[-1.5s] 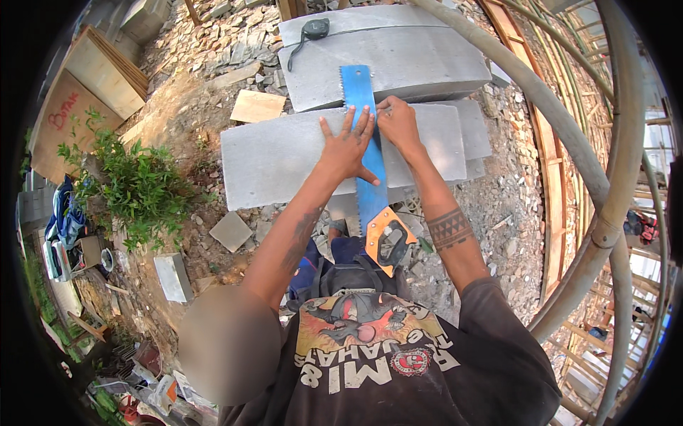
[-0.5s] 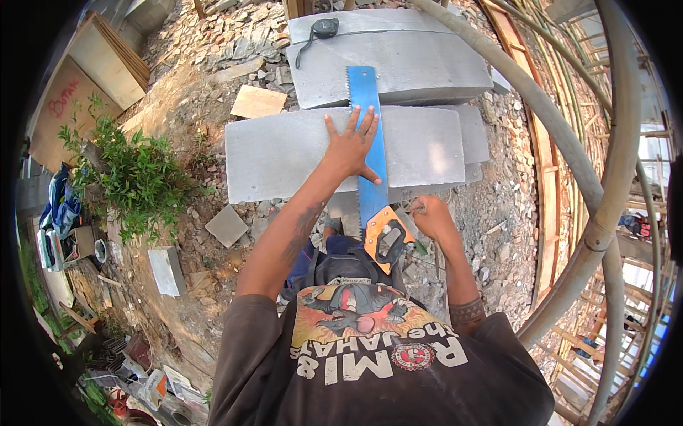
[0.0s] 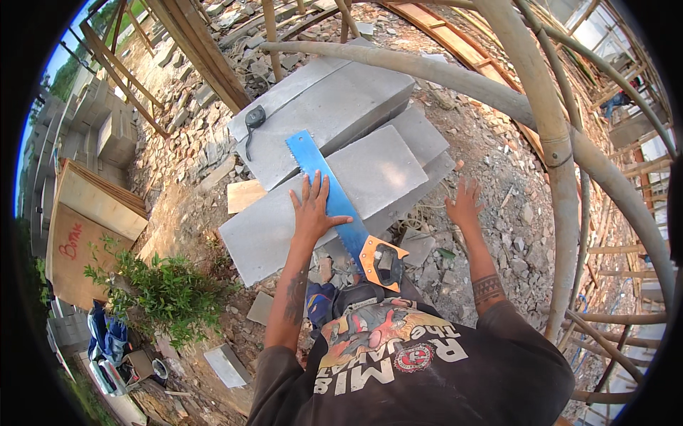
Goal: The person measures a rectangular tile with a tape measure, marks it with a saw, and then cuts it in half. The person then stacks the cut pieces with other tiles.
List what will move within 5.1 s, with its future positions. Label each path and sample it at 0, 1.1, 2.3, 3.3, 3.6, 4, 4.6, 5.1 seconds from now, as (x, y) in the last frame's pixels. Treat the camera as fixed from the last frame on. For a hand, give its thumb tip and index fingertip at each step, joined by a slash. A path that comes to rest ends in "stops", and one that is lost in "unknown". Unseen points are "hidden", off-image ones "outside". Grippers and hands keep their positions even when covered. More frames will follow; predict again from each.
blue hand saw with orange handle: (344, 211) (340, 204) (314, 278) (317, 283) (318, 284) (320, 284) (328, 122) (299, 103)
long gray concrete block: (326, 204) (328, 203) (310, 249) (309, 246) (308, 248) (309, 246) (311, 253) (324, 270)
left hand: (350, 222)/(324, 176) (247, 250)/(256, 243) (222, 297)/(233, 290) (222, 297)/(233, 290) (221, 297)/(233, 290) (222, 297)/(234, 291) (221, 301)/(232, 293) (218, 332)/(237, 315)
right hand: (443, 199)/(457, 184) (399, 235)/(404, 245) (364, 337)/(376, 338) (366, 337)/(379, 338) (365, 338)/(376, 341) (369, 336)/(380, 339) (370, 177)/(390, 179) (277, 197)/(280, 175)

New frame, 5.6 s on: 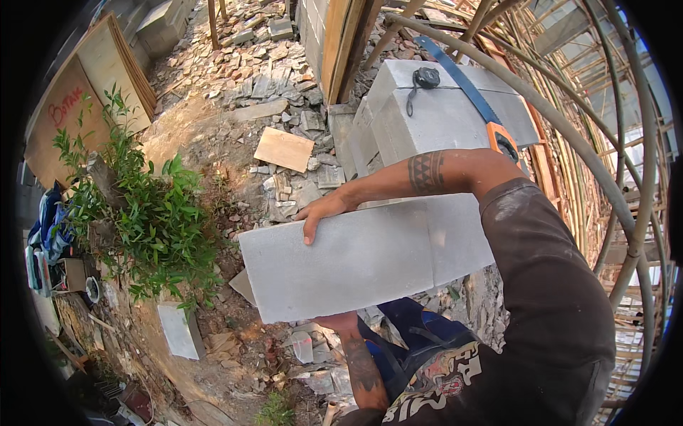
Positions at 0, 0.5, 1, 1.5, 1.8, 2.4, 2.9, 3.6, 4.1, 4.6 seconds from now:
blue hand saw with orange handle: (475, 98) (475, 98) (475, 98) (475, 98) (475, 98) (475, 98) (475, 98) (417, 158) (447, 76) (445, 86)
long gray concrete block: (368, 256) (323, 234) (449, 236) (456, 221) (433, 226) (430, 223) (435, 221) (422, 225) (412, 227) (429, 225)
left hand: (304, 324)/(318, 284) (340, 304)/(324, 282) (446, 230)/(426, 183) (465, 208)/(449, 189) (437, 208)/(422, 185) (294, 254)/(308, 238) (311, 256)/(318, 245) (308, 257)/(312, 248) stops
right hand: (303, 246)/(292, 237) (354, 226)/(321, 161) (522, 238)/(499, 218) (508, 238)/(494, 222) (504, 231)/(489, 217) (501, 228)/(487, 215) (502, 204)/(518, 200) (484, 148)/(488, 134) (486, 115)/(484, 121) (505, 179)/(508, 181)

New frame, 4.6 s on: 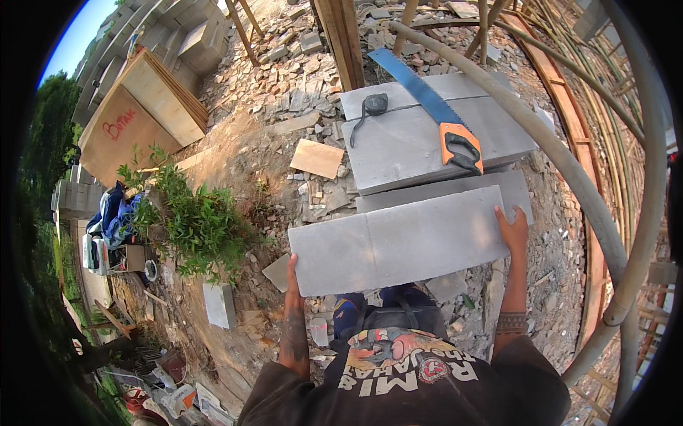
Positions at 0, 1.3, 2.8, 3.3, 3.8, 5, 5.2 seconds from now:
blue hand saw with orange handle: (433, 104) (440, 103) (347, 282) stops
long gray concrete block: (400, 242) (378, 239) (362, 237) stops
left hand: (294, 254)/(307, 249) (278, 243)/(294, 240) (285, 240)/(302, 237) stops
right hand: (497, 202)/(506, 203) (462, 168)/(466, 149) (359, 344)/(367, 349) (362, 345)/(369, 354) stops

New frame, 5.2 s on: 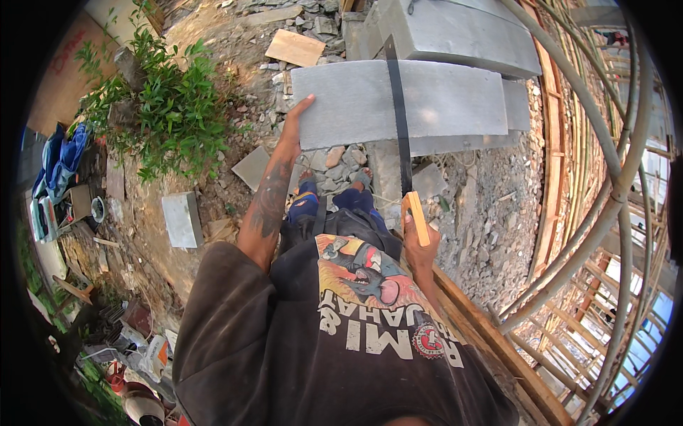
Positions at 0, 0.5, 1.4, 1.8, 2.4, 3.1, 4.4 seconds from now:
blue hand saw with orange handle: (402, 138) (404, 139) (405, 140) (404, 131) (405, 136) (403, 138) (407, 162)
right hand: (407, 217)/(411, 235) (411, 216)/(413, 233) (410, 217)/(413, 235) (413, 205)/(416, 223) (413, 212)/(412, 229) (412, 219)/(411, 234) (414, 234)/(413, 245)

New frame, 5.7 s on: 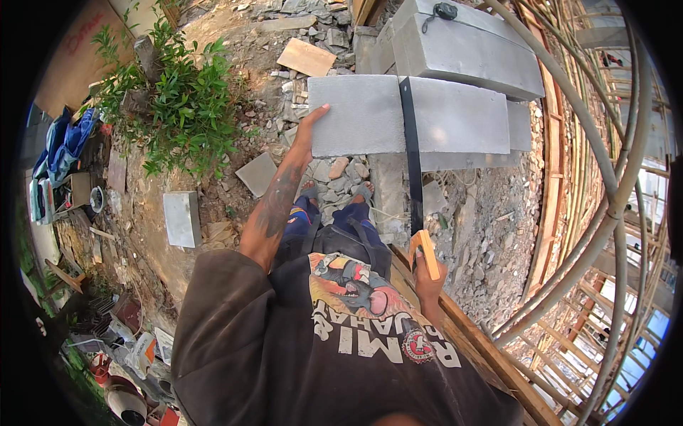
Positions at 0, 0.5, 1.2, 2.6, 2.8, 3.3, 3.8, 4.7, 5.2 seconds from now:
blue hand saw with orange handle: (414, 176) (413, 158) (412, 165) (410, 179) (403, 101) (405, 144) (410, 188) (407, 183) (402, 163)
right hand: (418, 252)/(416, 261) (420, 234)/(417, 246) (411, 242)/(410, 254) (416, 255)/(413, 260) (406, 175)/(406, 192) (410, 220)/(411, 233) (414, 255)/(412, 264) (409, 253)/(409, 262) (405, 221)/(404, 231)

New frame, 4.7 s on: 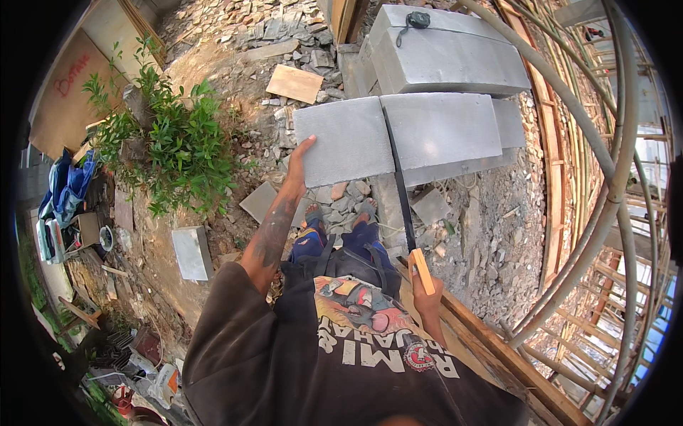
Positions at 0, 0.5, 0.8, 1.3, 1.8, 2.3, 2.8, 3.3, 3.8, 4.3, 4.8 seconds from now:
blue hand saw with orange handle: (403, 199) (395, 180) (396, 203) (393, 199) (395, 200) (394, 194) (401, 198) (400, 201) (404, 203) (403, 207) (404, 211)
right hand: (413, 267)/(414, 276) (405, 236)/(406, 246) (408, 267)/(405, 268) (399, 259)/(401, 266) (403, 263)/(404, 273) (404, 254)/(405, 262) (411, 257)/(412, 265) (415, 263)/(416, 271) (416, 265)/(417, 274) stops

